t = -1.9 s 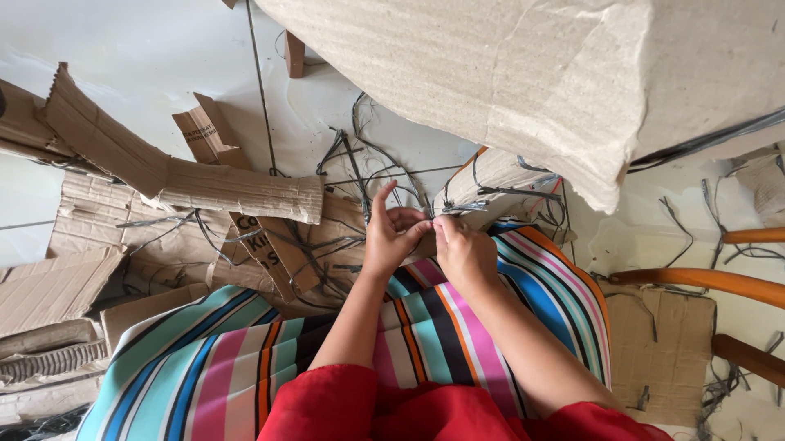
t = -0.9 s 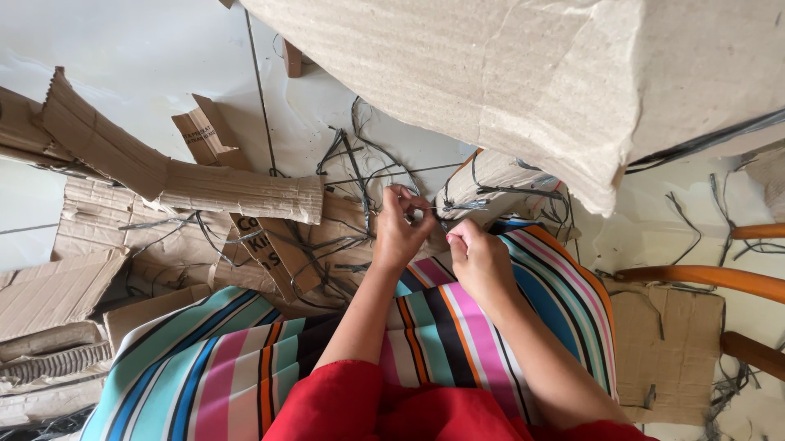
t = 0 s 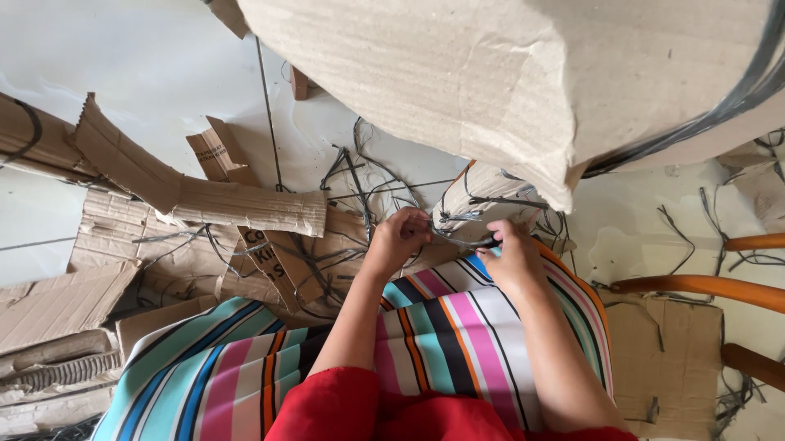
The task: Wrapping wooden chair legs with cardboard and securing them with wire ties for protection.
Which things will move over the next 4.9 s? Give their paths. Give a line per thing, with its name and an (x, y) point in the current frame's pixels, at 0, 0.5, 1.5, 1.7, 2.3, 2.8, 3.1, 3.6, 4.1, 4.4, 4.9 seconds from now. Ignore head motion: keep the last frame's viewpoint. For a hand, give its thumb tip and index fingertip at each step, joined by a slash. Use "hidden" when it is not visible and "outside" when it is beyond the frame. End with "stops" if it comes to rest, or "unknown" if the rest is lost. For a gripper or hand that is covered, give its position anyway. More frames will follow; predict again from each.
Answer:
wooden chair with cardboard-covered seat: (527, 61) (527, 61) (527, 61) (527, 61) outside outside outside outside outside outside hidden
dark grey tie string: (456, 240) (450, 231) (446, 232) (444, 233) (445, 223) hidden hidden hidden hidden hidden hidden
left hand: (432, 240)/(427, 221) (432, 239)/(428, 232) (432, 242)/(428, 231) (433, 237)/(424, 226) (419, 250)/(427, 236) (345, 287)/(370, 288) (356, 272)/(381, 282) (359, 260)/(379, 270) (361, 235)/(381, 236) (363, 215)/(377, 206) (371, 208)/(383, 205)
right hand: (482, 253)/(492, 229) (468, 256)/(472, 237) (458, 255)/(457, 242) (458, 252)/(456, 240) (436, 246)/(479, 204) (435, 208)/(450, 197) (459, 206)/(470, 198) (495, 208)/(509, 192) (507, 207)/(528, 191) (579, 234)/(616, 224) (685, 148)/(592, 65)

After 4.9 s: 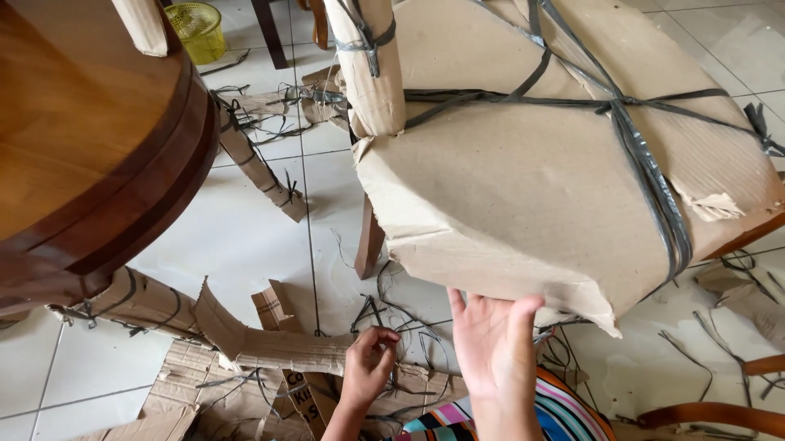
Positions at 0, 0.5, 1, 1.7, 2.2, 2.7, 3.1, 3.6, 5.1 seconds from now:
wooden chair with cardboard-covered seat: (546, 165) (540, 154) (543, 163) (540, 186) (510, 178) (493, 169) (495, 172) (485, 174) (474, 176)
left hand: (389, 345)/(398, 342) (379, 329)/(387, 325) (366, 319)/(348, 292) (356, 291)/(376, 265) (368, 297)/(381, 279) (389, 304)/(392, 287) (405, 306)/(397, 298) (419, 316)/(383, 326) (444, 366)/(427, 323)
right hand: (545, 305)/(498, 259) (546, 283)/(513, 249) (560, 305)/(530, 268) (604, 372)/(550, 312) (621, 359)/(549, 294) (649, 314)/(577, 264) (662, 300)/(589, 263) (684, 273)/(602, 254) (552, 325)/(505, 321)

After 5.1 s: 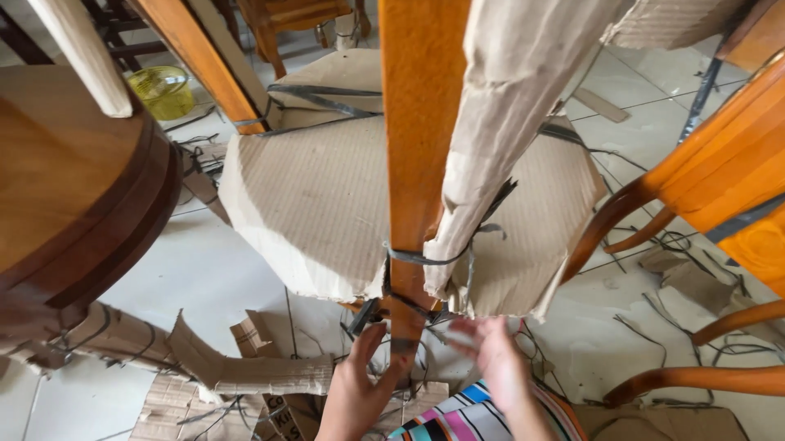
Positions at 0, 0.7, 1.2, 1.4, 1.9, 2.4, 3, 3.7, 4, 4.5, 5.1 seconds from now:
wooden chair with cardboard-covered seat: (411, 190) (420, 201) (431, 192) (433, 187) (437, 200) stops
dark grey tie string: hidden hidden hidden hidden hidden hidden hidden hidden (286, 416) (382, 409) (385, 421)
left hand: (400, 360)/(384, 325) (392, 439)/(397, 425) outside/(393, 431) outside/(392, 431) outside outside outside outside outside outside/(421, 429) outside
right hand: (502, 315)/(462, 318) (387, 375)/(402, 371) (402, 371)/(417, 366) (396, 371)/(410, 365) (416, 423)/(419, 400) outside outside (308, 421)/(306, 411) (294, 426)/(279, 408) (386, 411)/(374, 398) (383, 421)/(380, 407)

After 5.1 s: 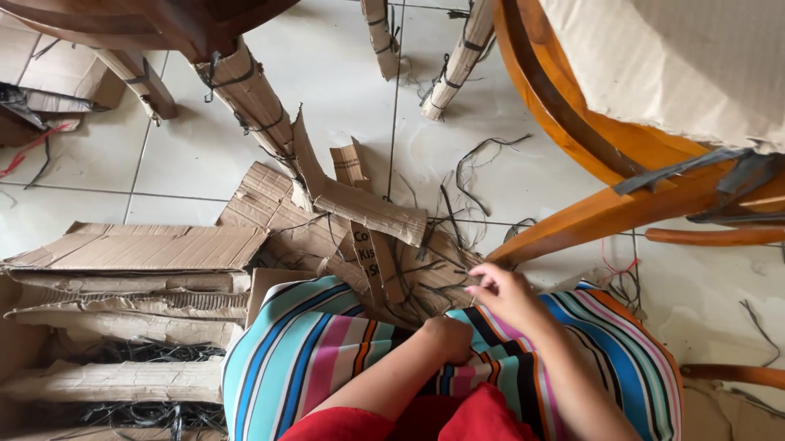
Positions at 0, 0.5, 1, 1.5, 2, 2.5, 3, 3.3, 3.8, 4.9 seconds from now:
long bent cardboard strip: (340, 200) (344, 198) (354, 190) (594, 240) (657, 232) (610, 238) (583, 252) stops
dark grey tie string: (472, 292) hidden hidden hidden hidden (621, 278) (633, 291) (670, 256) (618, 320) (614, 333)
left hand: (471, 356)/(461, 342) (475, 352)/(462, 342) (473, 346)/(467, 330) (467, 335)/(457, 328) (471, 334)/(472, 318) (466, 335)/(471, 324) (495, 319)/(497, 309) (549, 261)/(539, 262) (597, 342)/(598, 350) (593, 338)/(588, 342)
right hand: (471, 291)/(469, 277) (420, 243)/(431, 242) (430, 234)/(438, 238) (680, 272)/(698, 261) (708, 272)/(722, 266) (668, 243)/(685, 238) (703, 264)/(712, 230) (679, 272)/(677, 258) (619, 371)/(628, 373) (653, 314)/(622, 283)

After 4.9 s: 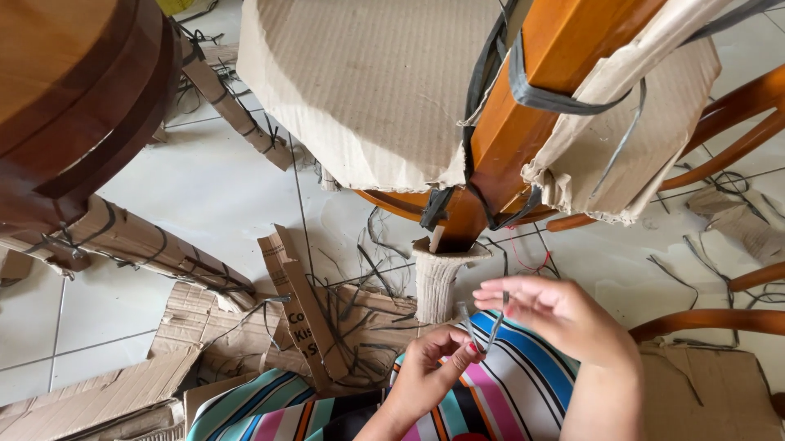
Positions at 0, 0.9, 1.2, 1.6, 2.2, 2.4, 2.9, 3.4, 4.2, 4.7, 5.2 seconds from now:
long bent cardboard strip: (437, 272) (454, 250) (457, 251) (457, 247) (460, 249) (466, 239) stops
dark grey tie string: (489, 337) (492, 240) (488, 239) (484, 242) (444, 249) (437, 256) (413, 250) (458, 279) (495, 248) (478, 253) (478, 239)
left hand: (477, 347)/(478, 352) (462, 255)/(431, 256) (465, 256)/(435, 260) (465, 255)/(423, 229) (467, 256)/(443, 251) (457, 268)/(439, 259) (429, 277)/(406, 246) (462, 294)/(469, 286) (484, 255)/(498, 250) (478, 244)/(490, 239) (468, 253)/(458, 233)
right hand: (503, 310)/(480, 290) (516, 235)/(511, 232) (501, 234)/(492, 234) (500, 241)/(505, 235) (474, 241)/(492, 244) (465, 243)/(475, 240) (445, 231)/(446, 239) (465, 266)/(466, 254) (477, 283)/(488, 293) (490, 250)/(489, 251) (488, 242)/(481, 242)

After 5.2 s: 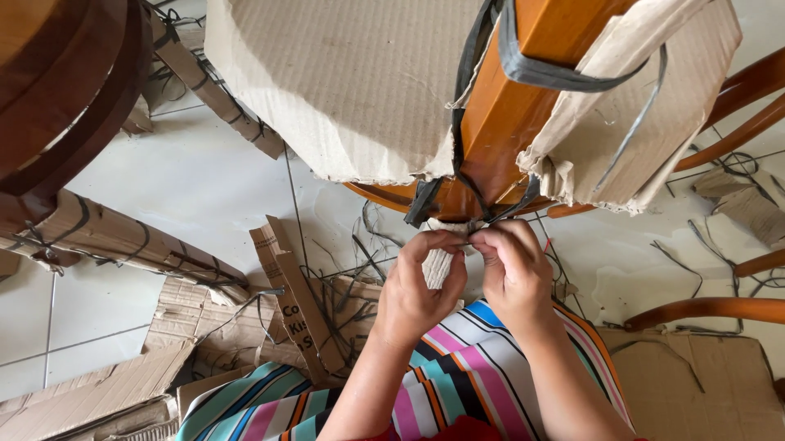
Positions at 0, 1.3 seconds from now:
left hand: (459, 251)/(447, 230) (446, 264)/(445, 265)
right hand: (479, 238)/(472, 238) (496, 223)/(492, 234)

